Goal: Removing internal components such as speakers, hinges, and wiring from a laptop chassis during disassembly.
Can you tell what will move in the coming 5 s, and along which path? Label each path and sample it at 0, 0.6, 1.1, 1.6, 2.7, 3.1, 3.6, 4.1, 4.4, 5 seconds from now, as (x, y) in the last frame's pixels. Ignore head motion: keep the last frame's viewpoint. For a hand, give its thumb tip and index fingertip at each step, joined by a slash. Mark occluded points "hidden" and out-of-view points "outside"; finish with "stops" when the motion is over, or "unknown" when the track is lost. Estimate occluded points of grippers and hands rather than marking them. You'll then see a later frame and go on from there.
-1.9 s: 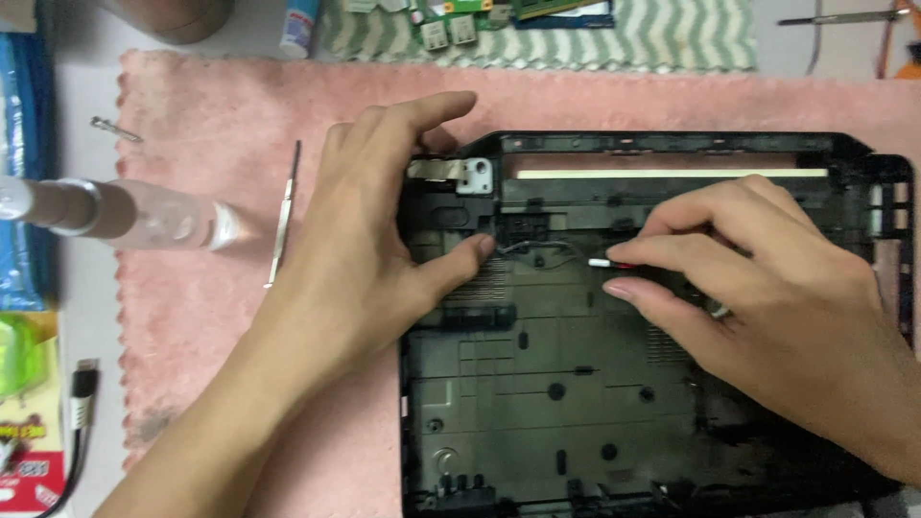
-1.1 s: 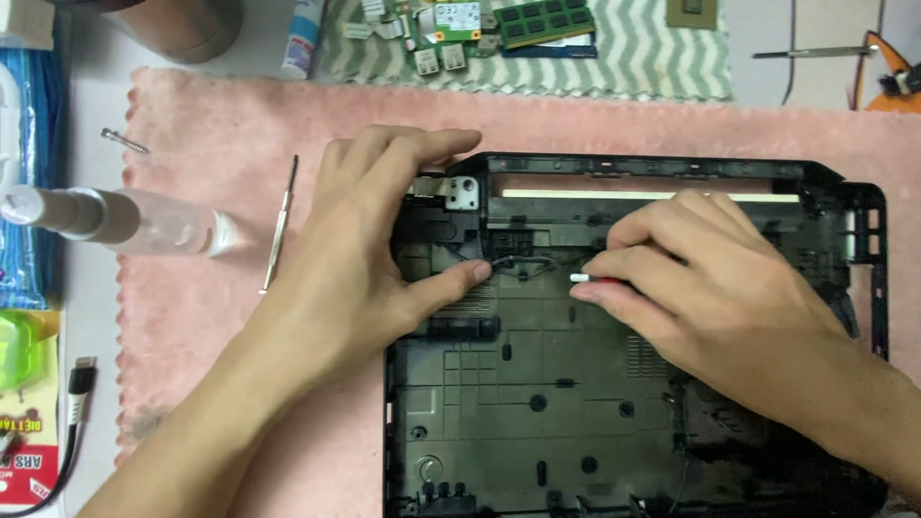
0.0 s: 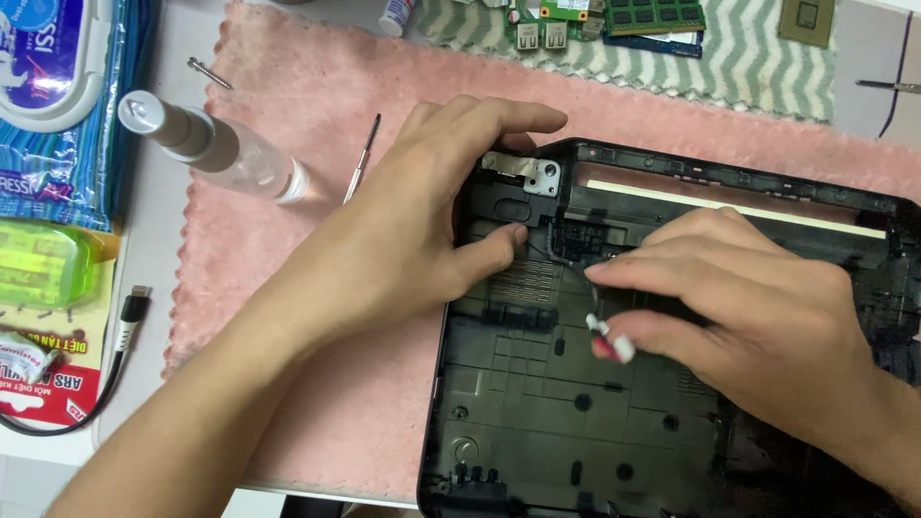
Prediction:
black speaker cable with red wires and white connector: (593, 288) (594, 286) (596, 285) (603, 288) (600, 281) (596, 269) (529, 287) (604, 225) (598, 250) (583, 262)
left hand: (511, 241)/(557, 121) (508, 185)/(541, 103) (506, 187)/(539, 99) (507, 187)/(538, 98) (506, 184)/(536, 94) (508, 187)/(529, 97) (487, 182)/(521, 105) (488, 184)/(524, 115) (489, 185)/(525, 113) (491, 188)/(525, 163)
right hand: (599, 327)/(602, 277) (604, 281)/(600, 273) (608, 267)/(605, 260) (627, 253)/(613, 242) (615, 320)/(601, 282) (592, 293)/(601, 281) (525, 304)/(538, 291) (616, 226)/(654, 185) (605, 250)/(608, 247) (588, 275)/(586, 265)

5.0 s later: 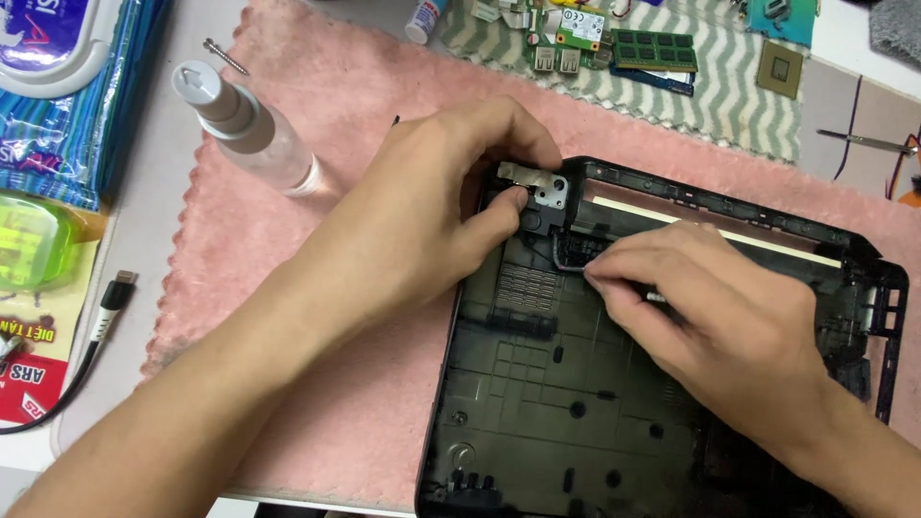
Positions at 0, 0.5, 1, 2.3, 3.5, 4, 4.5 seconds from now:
black speaker cable with red wires and white connector: (593, 270) (593, 256) (577, 265) (594, 250) (610, 255) (607, 261) (590, 266)
left hand: (515, 194)/(552, 172) (524, 231)/(549, 250) (500, 237)/(545, 257) (502, 239)/(559, 261) (576, 261)/(589, 171) (570, 262)/(586, 144) (561, 270)/(593, 129)
right hand: (597, 283)/(597, 274) (612, 253)/(609, 255) (588, 289)/(601, 288) (606, 243)/(618, 234) (622, 286)/(633, 271) (624, 258)/(623, 266) (625, 307)/(617, 287)

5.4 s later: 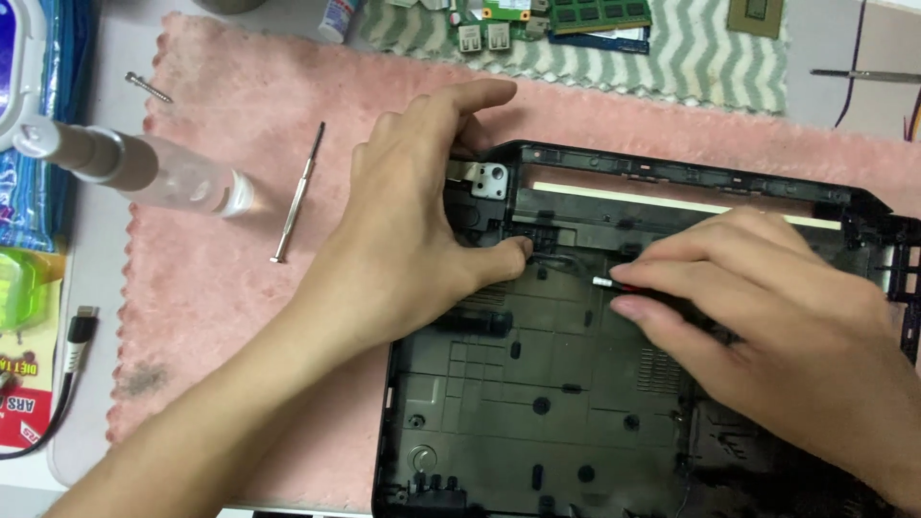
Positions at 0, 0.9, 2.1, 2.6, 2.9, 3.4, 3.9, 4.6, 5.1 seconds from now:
black speaker cable with red wires and white connector: (573, 268) (545, 270) (570, 258) (569, 257) (571, 257) (560, 260) (588, 264) (564, 254) (562, 251)
left hand: (521, 257)/(506, 97) (520, 260)/(517, 76) (528, 279)/(519, 69) (529, 269)/(517, 70) (526, 270)/(511, 69) (528, 272)/(514, 71) (560, 260)/(542, 75) (509, 241)/(571, 223) (548, 256)/(572, 242)
right hand: (621, 314)/(620, 272) (590, 305)/(552, 260) (594, 260)/(589, 236) (625, 273)/(591, 251) (649, 275)/(588, 254) (616, 279)/(573, 245) (640, 269)/(627, 239) (598, 239)/(597, 236) (577, 240)/(584, 212)

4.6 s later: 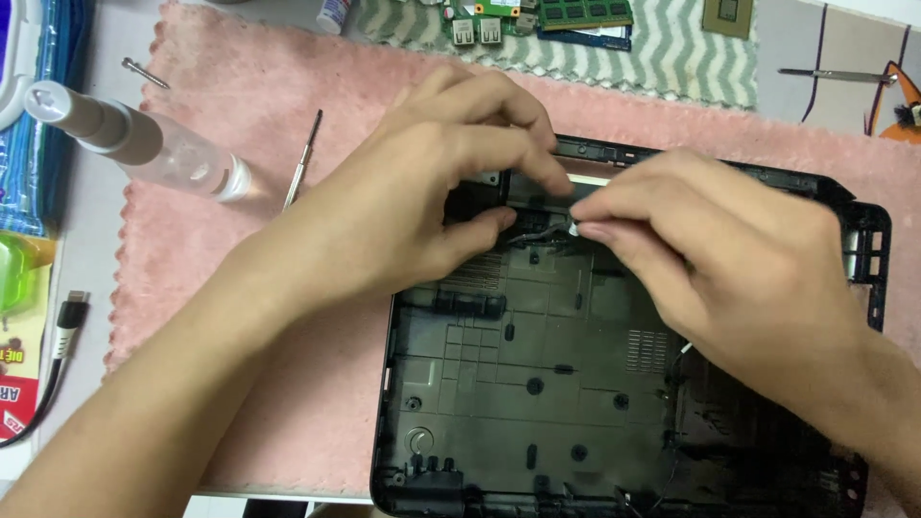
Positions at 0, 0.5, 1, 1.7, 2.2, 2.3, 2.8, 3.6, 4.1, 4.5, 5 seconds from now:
black speaker cable with red wires and white connector: (554, 230) (552, 229) (546, 245) (556, 256) (559, 257) (561, 257) (560, 258) (568, 252) (569, 261) (573, 261) (577, 260)
left hand: (501, 221)/(560, 201) (538, 236)/(561, 221) (533, 245)/(547, 233) (536, 240)/(556, 240) (534, 240)/(555, 237) (535, 240)/(556, 237) (535, 243)/(558, 238) (529, 242)/(568, 234) (521, 246)/(572, 240) (520, 251)/(566, 234) (517, 254)/(571, 235)
right hand: (586, 215)/(585, 212) (566, 217)/(572, 189) (580, 231)/(590, 193) (624, 255)/(638, 250) (586, 257)/(589, 254) (580, 251)/(593, 255) (608, 275)/(581, 249) (681, 289)/(637, 241) (652, 280)/(618, 245) (689, 331)/(638, 259) (702, 290)/(650, 236)

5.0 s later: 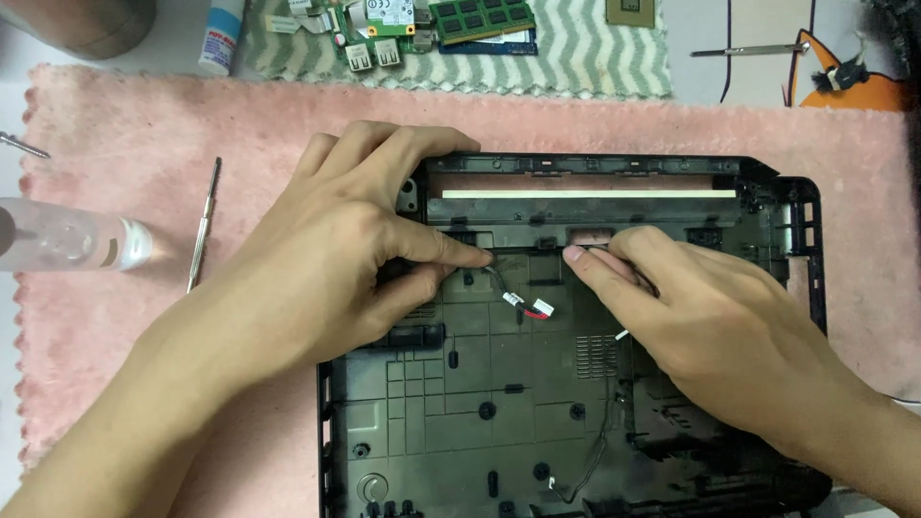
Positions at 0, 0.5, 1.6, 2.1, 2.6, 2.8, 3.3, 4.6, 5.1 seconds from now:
black speaker cable with red wires and white connector: (501, 282) (503, 283) (505, 271) (480, 264) (461, 270) (447, 269) (444, 272) (487, 264) (490, 265)
left hand: (442, 282)/(492, 257) (449, 280)/(492, 257) (458, 261)/(463, 204) (449, 272)/(426, 173) (420, 269)/(418, 176) (419, 271)/(415, 175) (427, 274)/(413, 177) (464, 274)/(414, 159) (473, 266)/(422, 158)
right hand: (640, 288)/(580, 242) (654, 307)/(604, 268) (682, 307)/(623, 251) (513, 346)/(490, 256) (507, 311)/(475, 271) (514, 315)/(460, 265) (504, 320)/(455, 274) (519, 291)/(511, 263) (517, 291)/(501, 261)

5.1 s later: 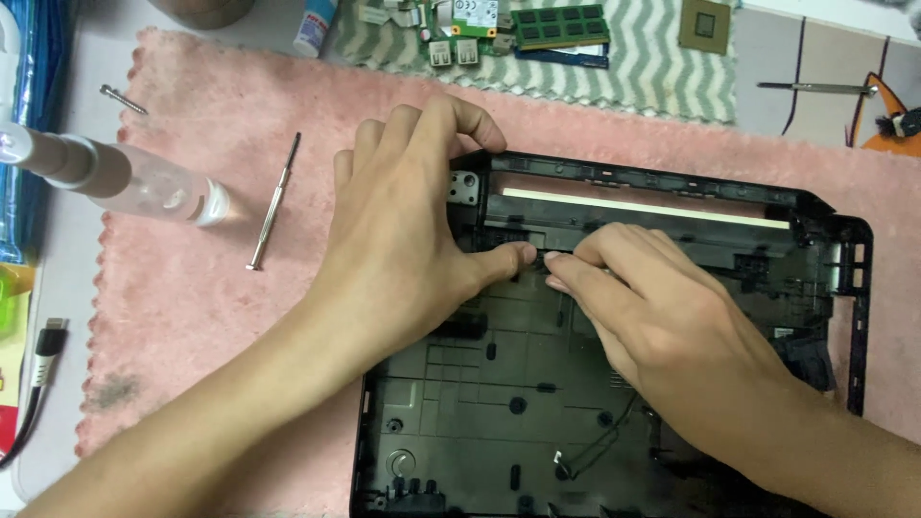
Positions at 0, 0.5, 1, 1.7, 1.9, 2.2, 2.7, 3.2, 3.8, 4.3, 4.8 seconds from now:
black speaker cable with red wires and white connector: (544, 259) (545, 262) (569, 265) (620, 271) hidden hidden hidden hidden hidden hidden hidden
left hand: (522, 260)/(491, 150) (530, 245)/(505, 147) (531, 258)/(522, 142) (636, 328)/(646, 298) (648, 347)/(662, 288) (640, 337)/(663, 276) (649, 337)/(663, 276) (672, 318)/(693, 260) (732, 344)/(709, 318) (736, 339)/(729, 307) (800, 354)/(773, 334)
right hand: (565, 288)/(553, 257) (591, 305)/(549, 252) (635, 348)/(603, 262) (714, 330)/(722, 304) (699, 321)/(701, 287) (704, 313)/(711, 289) (670, 322)/(710, 279) (776, 293)/(775, 279) (813, 434)/(832, 340) (850, 401)/(837, 349) outside

